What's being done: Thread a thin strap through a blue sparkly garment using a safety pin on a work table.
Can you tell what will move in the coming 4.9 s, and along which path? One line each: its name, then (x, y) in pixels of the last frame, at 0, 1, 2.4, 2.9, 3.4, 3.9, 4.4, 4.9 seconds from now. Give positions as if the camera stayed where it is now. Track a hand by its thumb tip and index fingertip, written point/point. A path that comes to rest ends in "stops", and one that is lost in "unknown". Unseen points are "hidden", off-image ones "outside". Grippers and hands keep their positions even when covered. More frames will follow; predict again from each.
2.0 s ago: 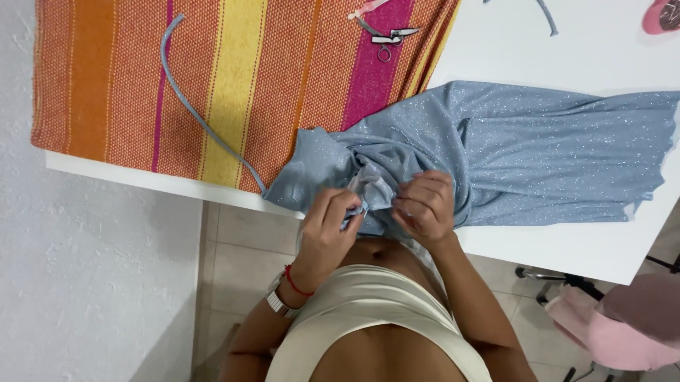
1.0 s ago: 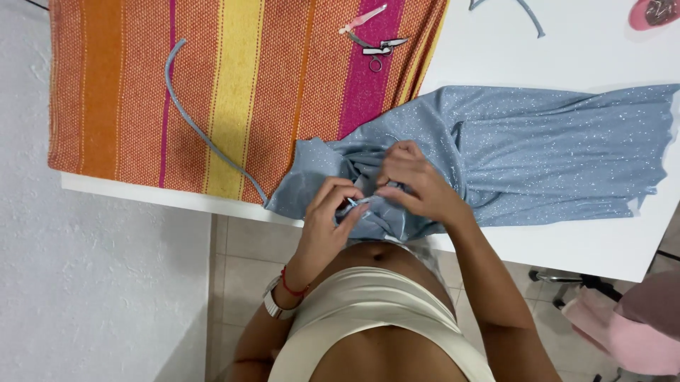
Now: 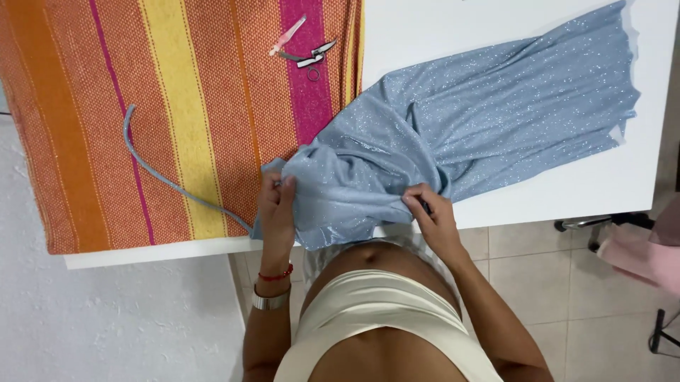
blue sparkly dress: (425, 143) (379, 161) (375, 153) (391, 165) (393, 145) (379, 169) (315, 211) (355, 201)
right hand: (405, 194)/(401, 195) (613, 127)/(625, 122) (657, 118)/(671, 113) (594, 87)/(600, 87) (597, 27)/(593, 27) (255, 192)/(243, 166) (275, 167)/(287, 167) (470, 208)/(486, 229)

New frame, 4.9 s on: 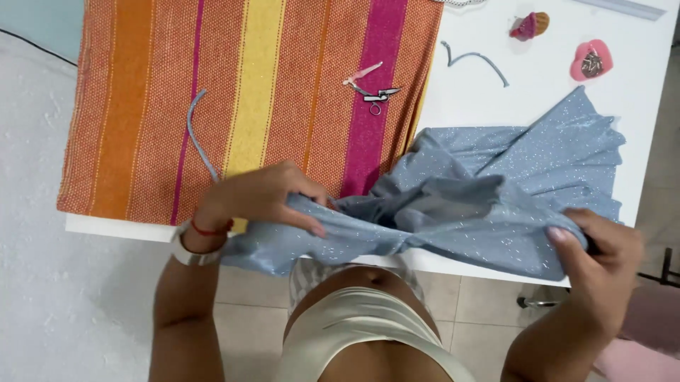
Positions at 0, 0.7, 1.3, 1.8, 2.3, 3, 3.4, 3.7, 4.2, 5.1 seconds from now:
blue sparkly dress: (457, 202) (460, 177) (398, 197) (395, 193) (398, 191) (409, 187) (398, 187) (403, 180) (406, 180) (243, 124)
left hand: (321, 239)/(316, 226) (272, 140)/(257, 126) (333, 199)/(302, 182) (290, 183)/(282, 184) (271, 119)/(272, 114) (215, 186)/(223, 187) (308, 246)/(301, 230) (303, 255)/(304, 244) (294, 255)/(296, 248) outside
right hand: (551, 227)/(557, 249) (389, 114)/(395, 105) (314, 91)/(313, 93) (346, 10)/outside (298, 268)/(271, 269) (307, 216)/(301, 196) (302, 162)/(295, 156) (297, 124)/(284, 126) (301, 110)/(290, 108) outside

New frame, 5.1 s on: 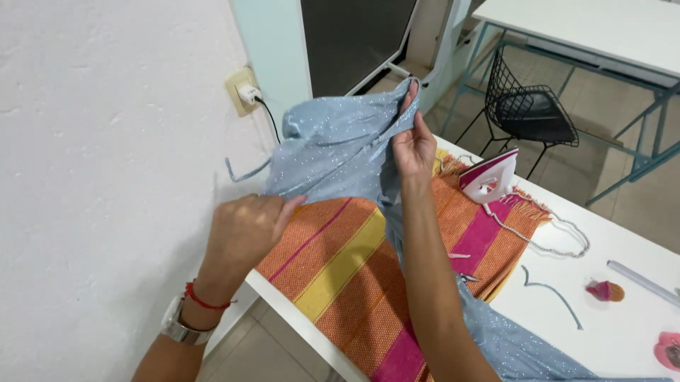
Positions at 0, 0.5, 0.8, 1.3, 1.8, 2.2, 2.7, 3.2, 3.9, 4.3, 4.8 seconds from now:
blue sparkly dress: (395, 228) (401, 225) (398, 221) (399, 224) (399, 226) (398, 229) (396, 228) (395, 234) (391, 247) (397, 257) (417, 302)
left hand: (300, 204)/(277, 215) (304, 212)/(284, 224) (299, 212)/(279, 225) (295, 210)/(276, 227) (294, 212)/(276, 229) (294, 213)/(275, 230) (291, 215)/(273, 233) (288, 218)/(271, 235) (274, 210)/(265, 241) (274, 220)/(272, 250) (298, 253)/(293, 280)
right hand: (417, 108)/(420, 89) (420, 117)/(422, 97) (418, 116)/(419, 100) (419, 119)/(419, 100) (418, 120)/(418, 101) (417, 123)/(417, 104) (414, 125)/(414, 107) (411, 131)/(411, 112) (403, 137)/(402, 121) (401, 141)/(398, 132) (398, 190)/(395, 189)

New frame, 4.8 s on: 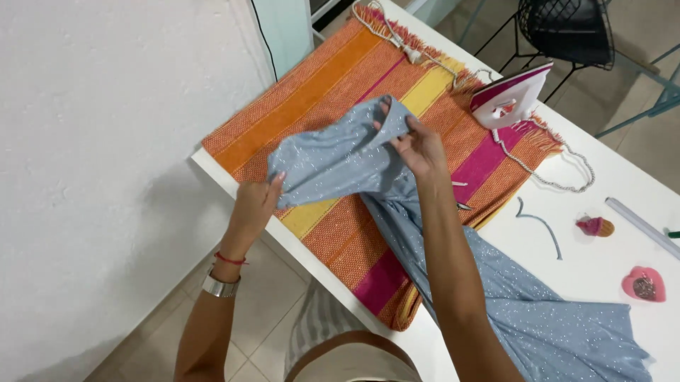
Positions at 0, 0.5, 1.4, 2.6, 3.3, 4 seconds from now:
blue sparkly dress: (409, 233) (434, 213) (404, 196) (413, 209) (421, 234) (423, 223)
short thin blue fabric strap: (540, 220) (540, 220) (540, 220) (540, 220) (540, 220) (547, 235)
left hand: (283, 175)/(278, 203) (260, 140)/(258, 163) (243, 75)/(247, 83) (260, 97)/(268, 105) (257, 89)/(264, 96) (263, 152)/(264, 152)
right hand: (403, 108)/(400, 106) (339, 74)/(336, 74) (293, 132)/(292, 130) (269, 116)/(262, 122) (356, 192)/(354, 191) (527, 213)/(531, 209)

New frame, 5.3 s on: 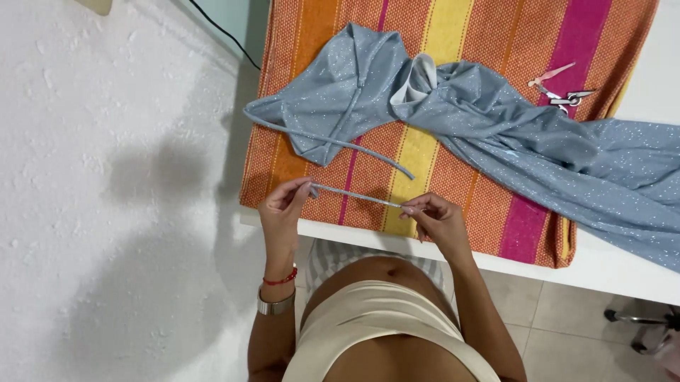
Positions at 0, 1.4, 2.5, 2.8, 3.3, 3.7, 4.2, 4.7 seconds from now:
short thin blue fabric strap: (356, 195) (346, 181) (335, 181) (336, 181) (328, 180) (324, 178) (310, 168) (277, 135)
left hand: (309, 186)/(310, 178) (295, 169)/(298, 164) (294, 168)/(296, 163) (297, 168)/(298, 163) (282, 163)/(282, 160) (272, 159)/(273, 156) (255, 148)/(255, 143) (224, 109)/(227, 107)
right hand: (404, 211)/(407, 206) (392, 194)/(393, 189) (371, 189)/(372, 189) (371, 189)/(371, 188) (373, 189)/(373, 188) (372, 190)/(372, 188) (360, 183)/(359, 180) (312, 153)/(314, 147)

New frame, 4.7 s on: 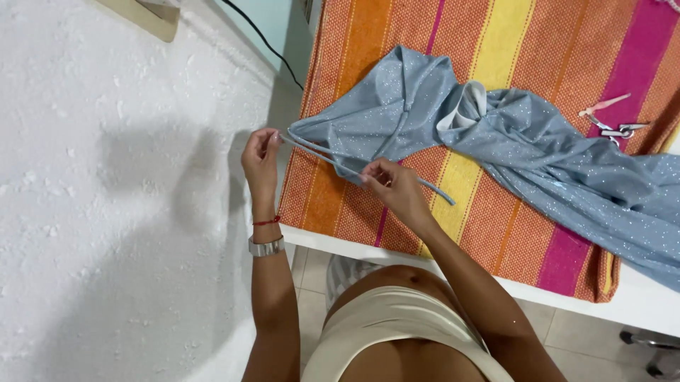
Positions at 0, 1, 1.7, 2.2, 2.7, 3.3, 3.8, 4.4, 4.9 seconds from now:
blue sparkly dress: (590, 175) (566, 172) (564, 171) (570, 168) stops
short thin blue fabric strap: (321, 157) (318, 168) (323, 169) stops
left hand: (275, 133)/(277, 131) (311, 163)/(313, 156) (307, 162)/(308, 152) (323, 160)/(330, 165) (322, 158)/(331, 168) (330, 159)/(334, 163) (317, 151)/(317, 152) (311, 144)/(314, 142) (298, 144)/(301, 142)
right hand: (362, 183)/(364, 176) (323, 154)/(315, 150) (327, 167)/(325, 169) (330, 169)/(331, 176) (333, 168)/(337, 173) (329, 169)/(330, 173) (325, 176)/(326, 178) (331, 186)/(332, 191) (358, 191)/(357, 197)

